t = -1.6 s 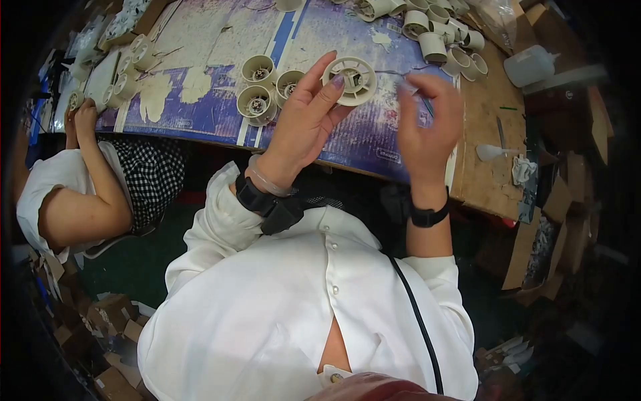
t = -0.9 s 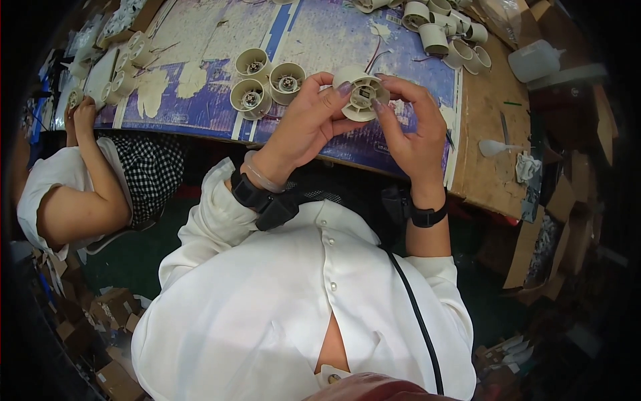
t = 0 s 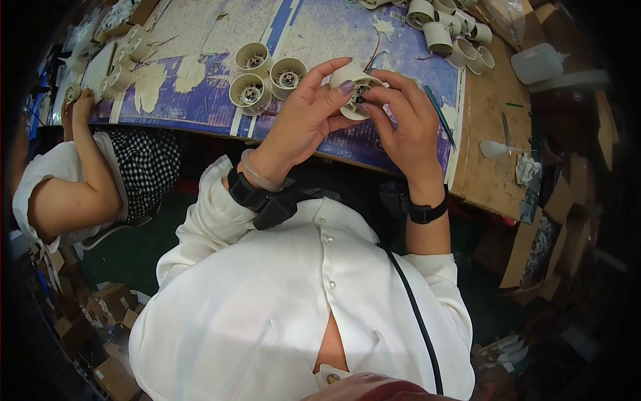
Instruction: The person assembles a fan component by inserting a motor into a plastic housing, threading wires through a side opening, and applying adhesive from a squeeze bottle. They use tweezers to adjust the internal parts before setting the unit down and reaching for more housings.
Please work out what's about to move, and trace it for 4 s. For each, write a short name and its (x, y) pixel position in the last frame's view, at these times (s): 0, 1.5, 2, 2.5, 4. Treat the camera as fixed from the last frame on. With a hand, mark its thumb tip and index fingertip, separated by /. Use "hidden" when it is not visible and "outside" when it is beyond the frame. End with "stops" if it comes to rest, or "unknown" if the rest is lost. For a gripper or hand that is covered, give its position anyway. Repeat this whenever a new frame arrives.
cream plastic motor housing with wires: (357, 92) (356, 94) (353, 93) (344, 91) (344, 98)
left hand: (342, 86)/(349, 63) (340, 83)/(352, 63) (341, 87)/(351, 62) (349, 104)/(344, 63) (350, 114)/(354, 76)
right hand: (370, 105)/(372, 94) (365, 106)/(365, 93) (361, 109)/(365, 99) (368, 114)/(375, 104) (377, 111)/(390, 96)

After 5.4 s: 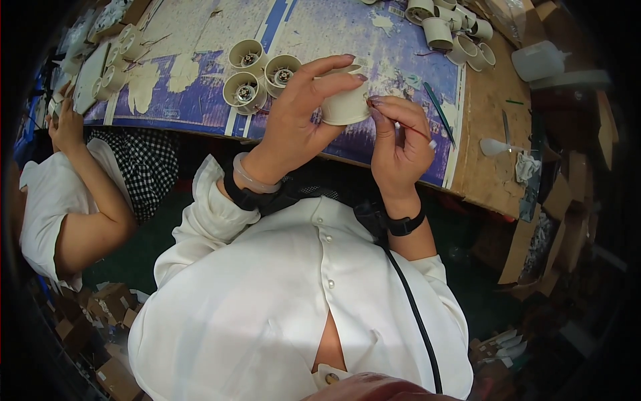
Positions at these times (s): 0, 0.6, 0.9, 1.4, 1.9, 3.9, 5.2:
cream plastic motor housing with wires: (344, 100) (351, 102) (357, 112) (350, 115) (362, 122) hidden (360, 118)
dark teal tweezers: (439, 112) (439, 112) (439, 112) (439, 112) (434, 93) (404, 122) (401, 126)
left hand: (343, 109)/(361, 79) (350, 124)/(357, 76) (354, 127)/(360, 98) (355, 121)/(352, 102) (357, 141)/(367, 101) unknown
right hand: (370, 112)/(377, 103) (369, 131)/(364, 122) (369, 135)/(361, 125) (429, 118)/(432, 102) (436, 112)/(435, 104) (384, 123)/(387, 118) (377, 124)/(380, 120)

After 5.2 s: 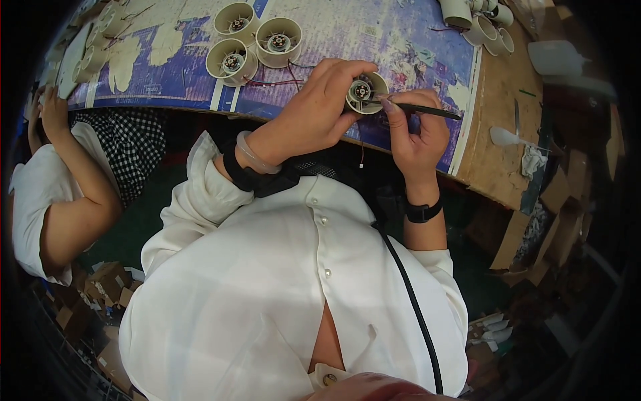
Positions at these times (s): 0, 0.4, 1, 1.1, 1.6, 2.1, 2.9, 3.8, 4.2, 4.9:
cream plastic motor housing with wires: (367, 93) (366, 93) (366, 94) (367, 95) (365, 93) (340, 11) (299, 4) (293, 15) stops
cream plastic motor housing with wires: (457, 12) (457, 12) (457, 12) (457, 12) (457, 12) (457, 12) (441, 4) (381, 45) (370, 41) (377, 61)
dark teal tweezers: (416, 108) (416, 112) (416, 109) (416, 110) (421, 105) (460, 100) hidden hidden hidden (473, 115)
left hand: (355, 112)/(375, 69) (355, 111)/(375, 69) (356, 109)/(378, 70) (356, 109)/(378, 70) (353, 110)/(376, 69) (334, 39)/outside (311, 28)/outside (379, 81)/(368, 7) (347, 21)/(372, 17) (356, 35)/(379, 26)
right hand: (384, 101)/(389, 97) (387, 103)/(393, 100) (384, 102)/(391, 100) (386, 102)/(392, 101) (401, 101)/(406, 99) (464, 113)/(467, 106) (438, 16)/(462, 11) (393, 14)/(381, 29) (450, 64)/(444, 57) (382, 78)/(390, 67)

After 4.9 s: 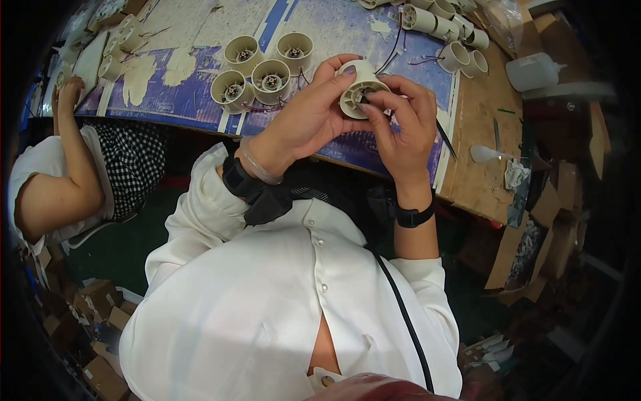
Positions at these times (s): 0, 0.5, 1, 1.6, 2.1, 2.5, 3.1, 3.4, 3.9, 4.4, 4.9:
cream plastic motor housing with wires: (362, 90) (357, 87) (353, 84) (350, 91) (350, 90) (353, 94) (356, 97) (360, 103) stops
left hand: (344, 68)/(364, 60) (353, 85)/(361, 57) (356, 106)/(357, 56) (347, 110)/(358, 64) (352, 115)/(360, 67) (358, 110)/(370, 70) (352, 116)/(369, 71) (351, 118)/(372, 75) (353, 112)/(366, 76) (354, 111)/(367, 80) (358, 119)/(367, 74)
right hand: (367, 105)/(372, 95) (363, 105)/(369, 102) (380, 108)/(386, 101) (383, 99)/(381, 92) (373, 105)/(379, 101) (376, 104)/(390, 101) (377, 112)/(392, 101) (381, 118)/(386, 92) (373, 108)/(373, 93) (378, 104)/(379, 89) (380, 109)/(383, 103)

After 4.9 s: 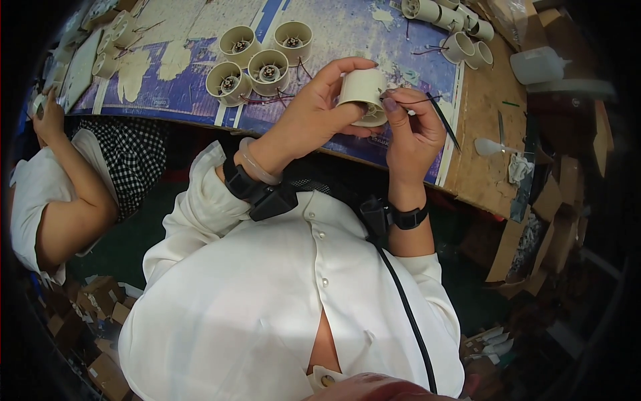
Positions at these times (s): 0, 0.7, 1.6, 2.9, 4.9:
cream plastic motor housing with wires: (363, 97) (354, 97) (354, 114) stops
dark teal tweezers: (444, 120) (444, 120) (405, 114) (402, 118) (400, 122)
left hand: (361, 112)/(370, 65) (359, 105)/(361, 84) (345, 130)/(363, 90) stops
right hand: (384, 101)/(387, 96) (372, 131)/(364, 122) (394, 110)/(395, 105) (381, 118)/(389, 111) (378, 119)/(384, 113)

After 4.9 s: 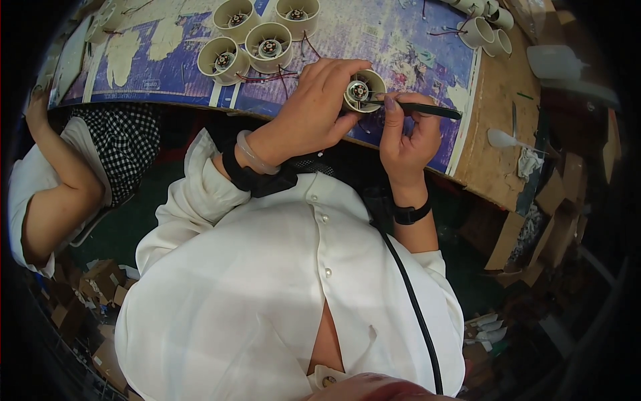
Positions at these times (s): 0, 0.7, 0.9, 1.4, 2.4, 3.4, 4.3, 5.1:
cream plastic motor housing with wires: (364, 91) (365, 91) (365, 91) (368, 90) (373, 90) (321, 48) stops
cream plastic motor housing with wires: (222, 60) (222, 60) (222, 60) (222, 60) (222, 60) (222, 60) (222, 60) (164, 96)
dark teal tweezers: (416, 107) (418, 109) (415, 111) (429, 110) (462, 90) (457, 101) stops
small translucent squeeze bottle with needle tip: (500, 138) (500, 138) (500, 138) (500, 138) (500, 138) hidden (487, 140) (415, 128)
right hand: (390, 101)/(398, 96) (390, 104)/(401, 97) (386, 103)/(396, 97) (407, 103)/(417, 100) (451, 94)/(453, 89) (503, 86)/(512, 79) (480, 136)/(486, 120) (429, 135)/(419, 104)

